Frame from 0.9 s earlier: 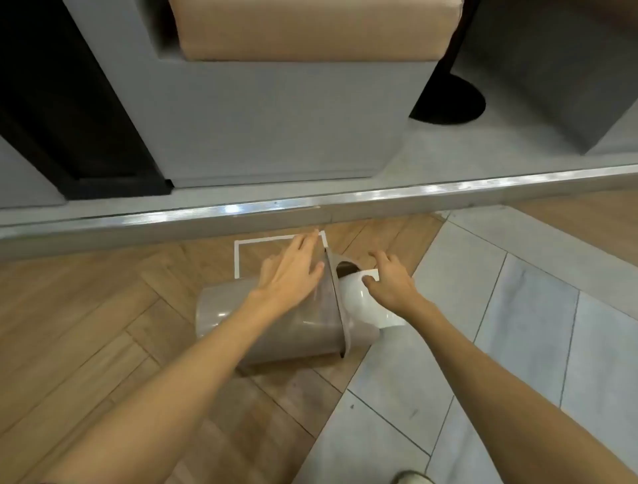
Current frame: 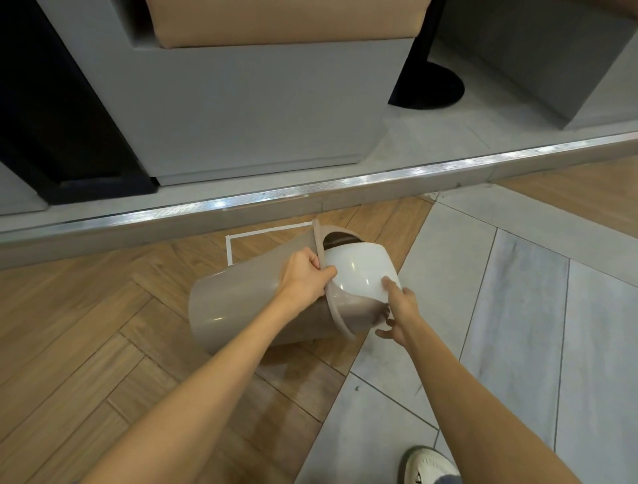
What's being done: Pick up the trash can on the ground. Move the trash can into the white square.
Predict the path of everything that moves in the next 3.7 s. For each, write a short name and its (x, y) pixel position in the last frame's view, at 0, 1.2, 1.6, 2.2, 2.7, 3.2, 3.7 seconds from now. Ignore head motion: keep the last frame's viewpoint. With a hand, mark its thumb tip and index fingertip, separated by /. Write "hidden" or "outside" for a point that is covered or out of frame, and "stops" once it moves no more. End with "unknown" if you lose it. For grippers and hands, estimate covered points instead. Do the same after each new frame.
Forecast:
taupe trash can with white swing lid: (297, 293) (284, 286) (291, 282) (274, 282) (273, 284) (270, 245) (267, 209)
left hand: (331, 269)/(322, 269) (242, 287)/(237, 294) (254, 243)/(244, 242) (242, 287)/(213, 291) (213, 257)/(226, 268) (214, 212)/(231, 229) (211, 172)/(229, 197)
right hand: (384, 280)/(396, 289) (314, 221)/(320, 210) (368, 242)/(363, 256) (331, 181)/(320, 210) (324, 212)/(323, 226) (326, 181)/(321, 188) (309, 146)/(307, 160)

